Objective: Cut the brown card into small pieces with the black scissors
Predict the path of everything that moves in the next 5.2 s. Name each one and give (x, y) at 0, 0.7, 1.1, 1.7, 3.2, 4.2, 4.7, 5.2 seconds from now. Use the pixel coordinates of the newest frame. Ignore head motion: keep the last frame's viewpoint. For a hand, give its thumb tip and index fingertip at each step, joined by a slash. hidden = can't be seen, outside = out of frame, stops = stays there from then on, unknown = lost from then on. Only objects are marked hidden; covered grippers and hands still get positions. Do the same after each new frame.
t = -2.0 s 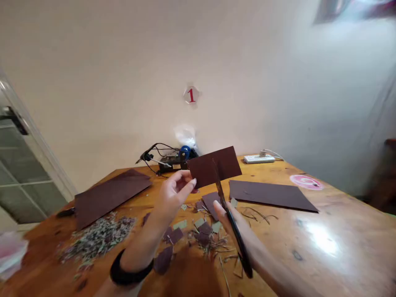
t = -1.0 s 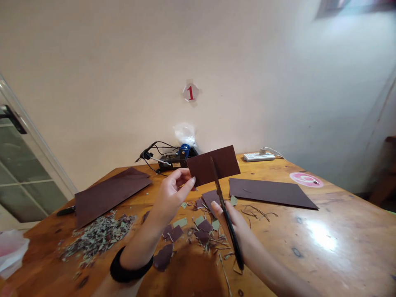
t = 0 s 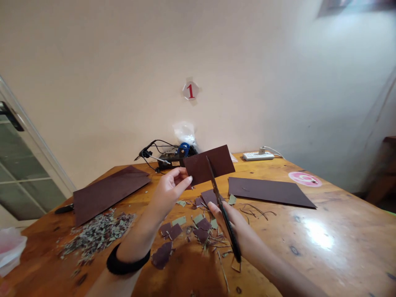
brown card: (210, 165) (209, 165) (206, 167) (210, 171) (211, 174) (208, 178) (210, 182) (210, 181)
left hand: (195, 177)/(193, 175) (196, 178)/(193, 179) (195, 177)/(193, 177) (197, 183)/(197, 184) (200, 187)/(199, 190) (204, 181)/(199, 193) (207, 185)/(199, 198) (204, 180)/(208, 189)
right hand: (208, 205)/(208, 214) (210, 201)/(229, 220) (210, 199)/(224, 219) (214, 199)/(214, 215) (214, 197)/(228, 220) (212, 200)/(222, 218) (212, 199)/(223, 220) (213, 198)/(221, 223)

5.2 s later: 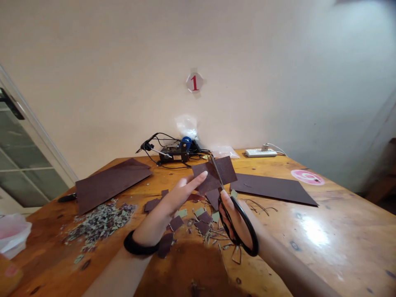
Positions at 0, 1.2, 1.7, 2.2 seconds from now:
brown card: (214, 175) (211, 178) (211, 179) (201, 181)
left hand: (208, 173)/(211, 183) (202, 174)/(199, 187) stops
right hand: (217, 192)/(223, 216) (212, 197)/(218, 220) (211, 197)/(210, 213) unknown

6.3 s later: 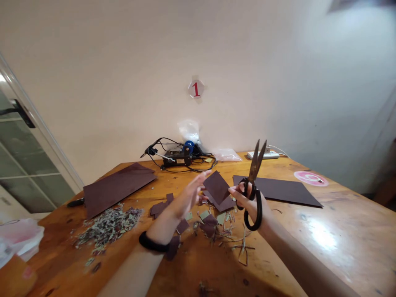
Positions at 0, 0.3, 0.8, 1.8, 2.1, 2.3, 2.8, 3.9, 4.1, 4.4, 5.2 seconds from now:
black scissors: (252, 184) (244, 188) (259, 180) (223, 218) (225, 215) (226, 214) (227, 212) (227, 214) (227, 214) (227, 213) (226, 210)
brown card: (217, 187) (217, 197) (178, 155) (206, 168) (211, 171) stops
left hand: (203, 172)/(213, 174) (209, 195)/(206, 195) (166, 162)/(161, 169) (195, 171)/(190, 178) (201, 174)/(195, 182) (204, 176)/(198, 184) stops
right hand: (228, 188)/(241, 192) (228, 196)/(234, 195) (242, 175)/(249, 187) (206, 213)/(213, 218) (209, 209)/(211, 212) (211, 207)/(213, 212) (211, 204)/(213, 209) (212, 204)/(211, 209) (213, 206)/(210, 206) (213, 206)/(210, 207) (213, 204)/(208, 209)

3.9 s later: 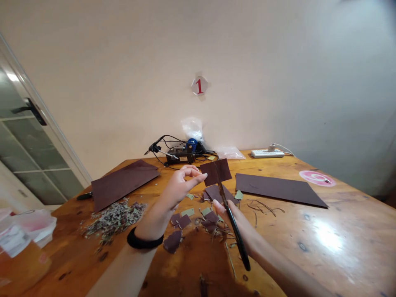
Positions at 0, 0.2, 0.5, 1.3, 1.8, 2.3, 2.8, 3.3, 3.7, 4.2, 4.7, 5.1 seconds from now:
black scissors: (228, 211) (228, 211) (228, 211) (227, 208) (227, 206) (227, 204) stops

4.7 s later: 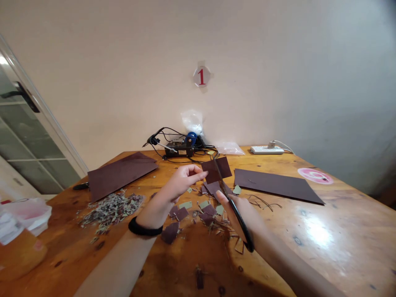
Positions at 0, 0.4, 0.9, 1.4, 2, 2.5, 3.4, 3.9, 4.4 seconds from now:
black scissors: (229, 198) (228, 198) (229, 198) (229, 198) (228, 197) (229, 197) (222, 214) (223, 211) (225, 209)
brown card: (217, 170) (216, 170) (216, 169) (215, 169) (214, 168) (214, 171) (202, 178) stops
left hand: (211, 174)/(203, 178) (210, 174)/(203, 177) (211, 173)/(203, 177) (210, 173)/(202, 176) (210, 172)/(202, 176) (212, 175)/(203, 180) (196, 177)/(216, 166) (197, 173)/(215, 167) (199, 172)/(211, 167)
right hand: (216, 193)/(221, 211) (216, 192)/(220, 211) (216, 192)/(219, 210) (216, 192)/(218, 208) (216, 192)/(226, 210) (217, 194)/(227, 211) (209, 203)/(217, 232) (210, 201)/(220, 227) (212, 200)/(218, 222)

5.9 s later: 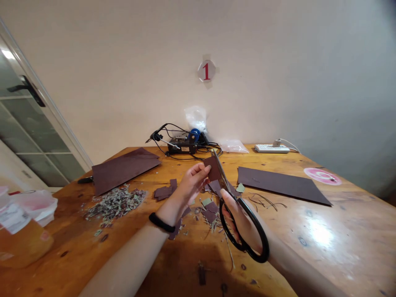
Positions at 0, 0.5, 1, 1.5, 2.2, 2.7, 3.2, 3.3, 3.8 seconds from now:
black scissors: (232, 203) (230, 202) (230, 200) (230, 199) (245, 185) (254, 183) (261, 175) (260, 175) (251, 181)
brown card: (212, 169) (211, 169) (212, 171) (212, 170) (206, 163) (219, 183) (214, 178) (216, 181) (226, 185)
small green-backed card piece: hidden hidden hidden hidden (213, 161) (231, 186) (234, 183) (236, 185) hidden
left hand: (213, 168)/(205, 175) (209, 169)/(209, 171) (212, 170)/(211, 174) (211, 169)/(210, 171) (207, 161)/(197, 166) (220, 180)/(212, 180) (220, 177)/(211, 177) (222, 179)/(213, 179) (237, 199)/(224, 188)

